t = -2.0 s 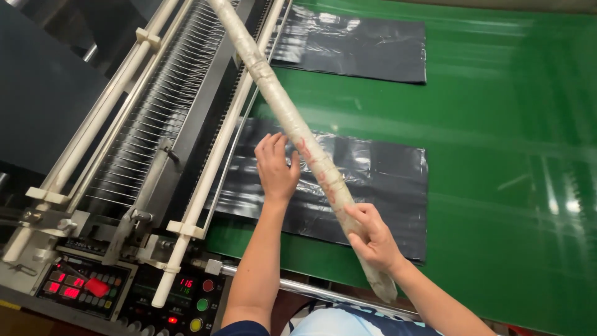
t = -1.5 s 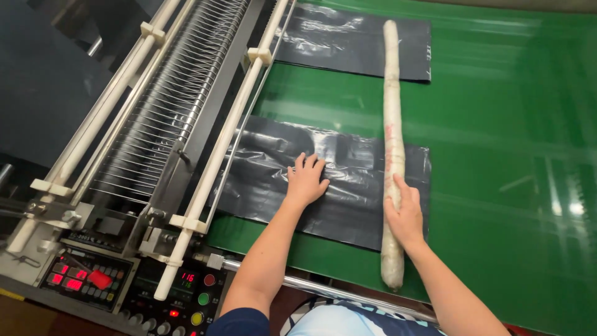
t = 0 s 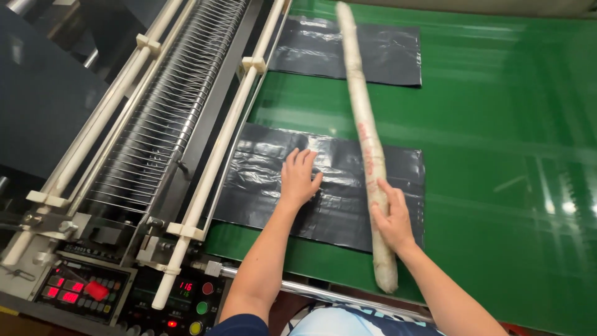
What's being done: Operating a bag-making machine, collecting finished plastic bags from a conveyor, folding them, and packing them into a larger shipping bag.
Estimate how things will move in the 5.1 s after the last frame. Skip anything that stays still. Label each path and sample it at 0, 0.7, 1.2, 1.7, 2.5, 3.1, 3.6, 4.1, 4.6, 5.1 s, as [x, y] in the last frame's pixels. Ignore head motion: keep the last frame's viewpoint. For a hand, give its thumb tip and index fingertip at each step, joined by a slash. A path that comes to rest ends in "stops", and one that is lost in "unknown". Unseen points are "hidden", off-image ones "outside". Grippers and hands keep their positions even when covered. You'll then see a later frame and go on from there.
long white tape-wrapped stick: [369, 144] [357, 143] [363, 145] [318, 145] [339, 140] [372, 143] [359, 142] [328, 141] [384, 150] [315, 144]
left hand: [318, 175]/[314, 155] [316, 177]/[308, 156] [314, 172]/[307, 151] [305, 161]/[294, 143] [303, 162]/[292, 142] [319, 181]/[312, 160] [313, 169]/[304, 147] [305, 165]/[297, 145] [321, 182]/[313, 162] [300, 157]/[289, 140]
right hand: [373, 207]/[378, 180] [369, 210]/[372, 183] [370, 209]/[375, 182] [352, 225]/[351, 197] [361, 218]/[362, 189] [377, 205]/[382, 180] [369, 210]/[373, 182] [355, 220]/[356, 192] [380, 203]/[387, 177] [351, 227]/[350, 200]

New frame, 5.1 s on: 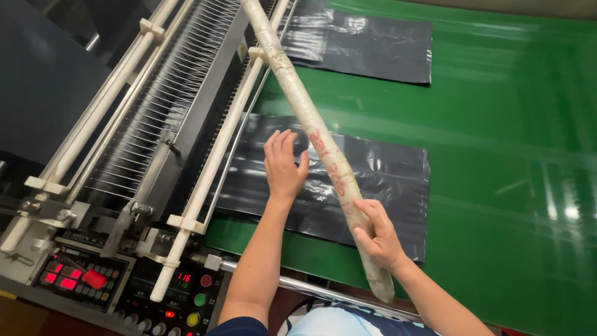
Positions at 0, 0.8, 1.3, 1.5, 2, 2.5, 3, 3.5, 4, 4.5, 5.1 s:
long white tape-wrapped stick: [322, 141] [382, 143] [327, 140] [373, 142] [376, 142] [336, 139] [490, 138] [401, 153] [404, 154] [372, 136] [394, 147]
left hand: [305, 154]/[295, 136] [326, 176]/[320, 155] [312, 160]/[303, 141] [320, 172]/[316, 155] [323, 173]/[318, 154] [313, 161]/[308, 144] [362, 212]/[361, 183] [347, 167]/[342, 147] [339, 193]/[332, 167] [312, 157]/[302, 137] [329, 182]/[324, 158]
right hand: [355, 228]/[355, 199] [381, 208]/[389, 180] [357, 225]/[358, 197] [375, 209]/[383, 183] [379, 207]/[385, 180] [361, 220]/[364, 192] [472, 202]/[489, 172] [402, 219]/[411, 187] [394, 202]/[401, 180] [375, 214]/[382, 184] [388, 205]/[396, 181]

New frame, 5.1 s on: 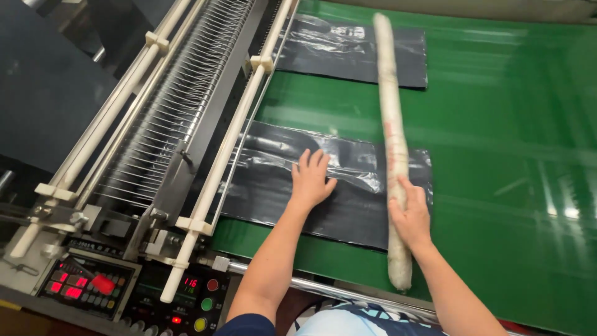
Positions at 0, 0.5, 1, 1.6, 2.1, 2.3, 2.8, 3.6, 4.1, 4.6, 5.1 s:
long white tape-wrapped stick: [396, 145] [385, 136] [338, 135] [401, 145] [317, 138] [360, 139] [395, 147] [390, 143] [365, 138] [355, 140] [388, 146]
left hand: [333, 182]/[327, 158] [330, 172]/[324, 148] [322, 164]/[312, 141] [336, 180]/[330, 158] [316, 154]/[304, 136] [324, 170]/[317, 149] [329, 177]/[322, 156] [328, 180]/[321, 160] [320, 162]/[312, 139] [321, 170]/[314, 151] [324, 177]/[318, 157]
right hand: [392, 202]/[399, 178] [385, 206]/[391, 179] [368, 219]/[368, 192] [393, 200]/[400, 174] [361, 227]/[358, 200] [375, 211]/[377, 185] [391, 201]/[396, 175] [389, 203]/[394, 179] [375, 210]/[379, 183] [373, 213]/[374, 186] [386, 203]/[392, 178]

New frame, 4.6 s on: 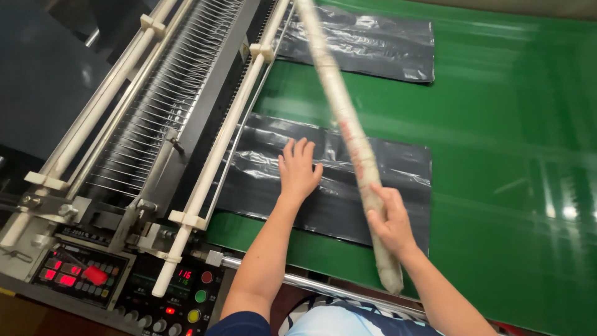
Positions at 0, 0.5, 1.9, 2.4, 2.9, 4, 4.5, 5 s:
long white tape-wrapped stick: [354, 136] [388, 143] [347, 134] [370, 136] [384, 136] [391, 140] [320, 132] [395, 149]
left hand: [318, 166]/[312, 145] [321, 173]/[316, 151] [311, 153]/[302, 132] [325, 169]/[319, 146] [328, 162]/[320, 139] [329, 174]/[321, 153] [311, 150]/[301, 131] [326, 179]/[322, 159]
right hand: [369, 212]/[372, 185] [383, 202]/[391, 176] [364, 216]/[367, 188] [374, 206]/[380, 180] [381, 203]/[387, 176] [387, 199]/[393, 174] [358, 222]/[356, 195] [386, 200]/[393, 176]

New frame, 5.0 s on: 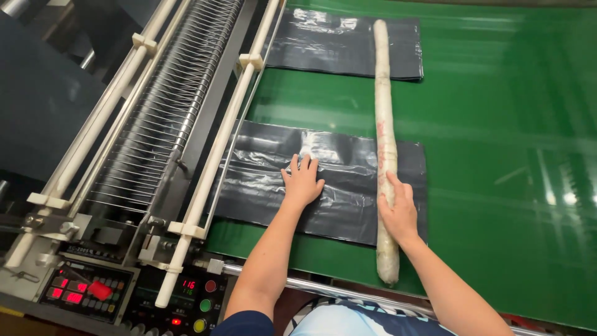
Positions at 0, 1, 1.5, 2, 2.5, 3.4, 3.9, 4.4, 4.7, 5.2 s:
long white tape-wrapped stick: [386, 147] [388, 148] [353, 132] [341, 138] [376, 140] [389, 147] [354, 134] [342, 138] [391, 146] [327, 138]
left hand: [321, 182]/[316, 163] [314, 179]/[307, 159] [301, 158]/[291, 136] [303, 160]/[293, 142] [316, 173]/[306, 154] [318, 177]/[310, 157] [306, 157]/[295, 137] [306, 162]/[298, 145] [320, 180]/[314, 161] [304, 154]/[294, 136]
right hand: [381, 198]/[386, 175] [383, 199]/[388, 175] [368, 211]/[370, 184] [361, 215]/[362, 187] [374, 203]/[381, 176] [380, 201]/[388, 177] [363, 212]/[367, 184] [360, 215]/[362, 187] [382, 198]/[389, 174] [355, 221]/[355, 193]

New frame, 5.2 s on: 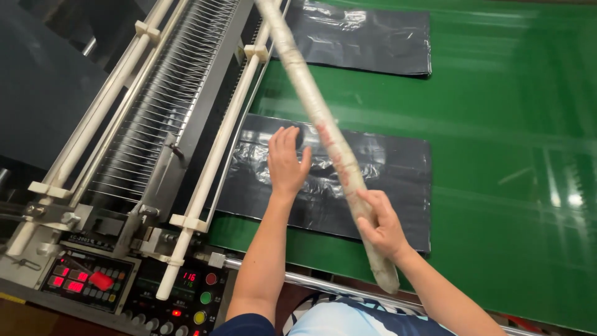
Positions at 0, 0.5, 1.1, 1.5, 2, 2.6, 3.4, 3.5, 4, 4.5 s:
long white tape-wrapped stick: [330, 133] [391, 132] [334, 130] [331, 130] [398, 115] [544, 104] [548, 166] stops
left hand: [307, 149]/[298, 131] [334, 179]/[325, 154] [308, 149]/[296, 129] [318, 149]/[308, 132] [440, 188]/[427, 159] outside [580, 230]/[548, 197] [539, 230]/[522, 201] [378, 209]/[365, 184] [359, 187]/[351, 173]
right hand: [358, 219]/[358, 190] [385, 196]/[392, 172] [361, 216]/[361, 190] [361, 217]/[364, 188] [546, 304]/[535, 301] outside outside outside/[569, 320] [441, 206]/[439, 207] [420, 194]/[424, 202]

